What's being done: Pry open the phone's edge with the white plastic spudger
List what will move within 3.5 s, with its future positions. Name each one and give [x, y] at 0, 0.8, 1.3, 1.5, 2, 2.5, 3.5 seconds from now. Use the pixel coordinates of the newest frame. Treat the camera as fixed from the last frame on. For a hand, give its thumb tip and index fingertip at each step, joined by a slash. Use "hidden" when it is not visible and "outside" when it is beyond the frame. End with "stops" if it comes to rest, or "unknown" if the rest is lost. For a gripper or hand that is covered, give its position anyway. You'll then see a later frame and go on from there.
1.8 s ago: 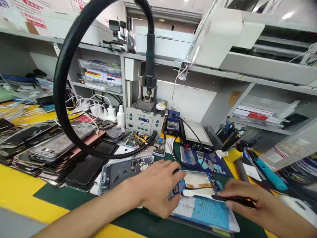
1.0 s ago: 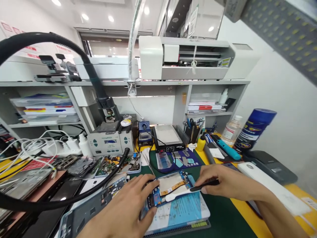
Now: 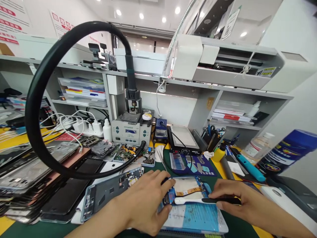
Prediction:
white toothbrush-like tool with black grip: [207, 200] [207, 200] [220, 199] [218, 199] [205, 201] [199, 202] hidden
right hand: [212, 201]/[208, 203] [214, 200]/[209, 201] [227, 199]/[221, 199] [224, 199]/[218, 200] [212, 202]/[205, 202] [208, 204]/[200, 202] unknown

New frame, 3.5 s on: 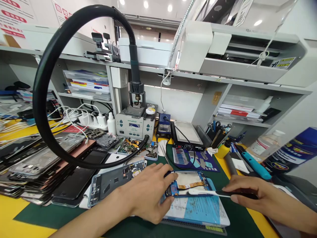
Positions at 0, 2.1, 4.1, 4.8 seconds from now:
white toothbrush-like tool with black grip: hidden hidden [221, 193] [203, 198]

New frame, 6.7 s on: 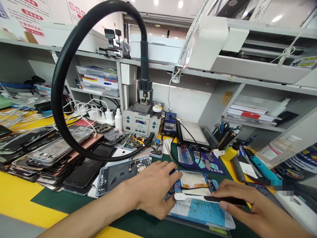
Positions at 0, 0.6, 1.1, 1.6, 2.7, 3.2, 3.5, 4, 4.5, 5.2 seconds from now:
white toothbrush-like tool with black grip: [209, 199] [223, 198] [208, 196] [224, 198] [226, 197] [208, 198] [208, 197] [208, 195] [212, 197] [205, 196]
right hand: [217, 203]/[209, 197] [230, 201]/[223, 194] [216, 201]/[207, 195] [231, 201]/[225, 194] [233, 200]/[228, 194] [216, 203]/[208, 197] unknown

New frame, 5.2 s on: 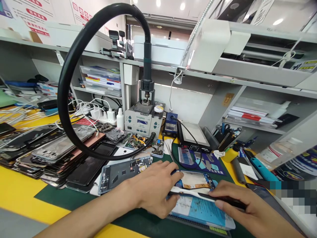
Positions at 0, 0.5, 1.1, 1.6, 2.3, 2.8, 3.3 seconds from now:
white toothbrush-like tool with black grip: [206, 196] [213, 196] [220, 195] [209, 197] [225, 197] [225, 196] [225, 183]
left hand: [179, 200]/[185, 179] [178, 200]/[184, 179] [179, 200]/[184, 179] [179, 200]/[185, 178] [178, 200]/[186, 179] [177, 197]/[182, 174] [177, 181]/[182, 174]
right hand: [214, 202]/[207, 198] [222, 203]/[215, 199] [231, 202]/[223, 196] [220, 204]/[212, 198] [236, 204]/[230, 199] [233, 199]/[224, 196] [236, 185]/[228, 186]

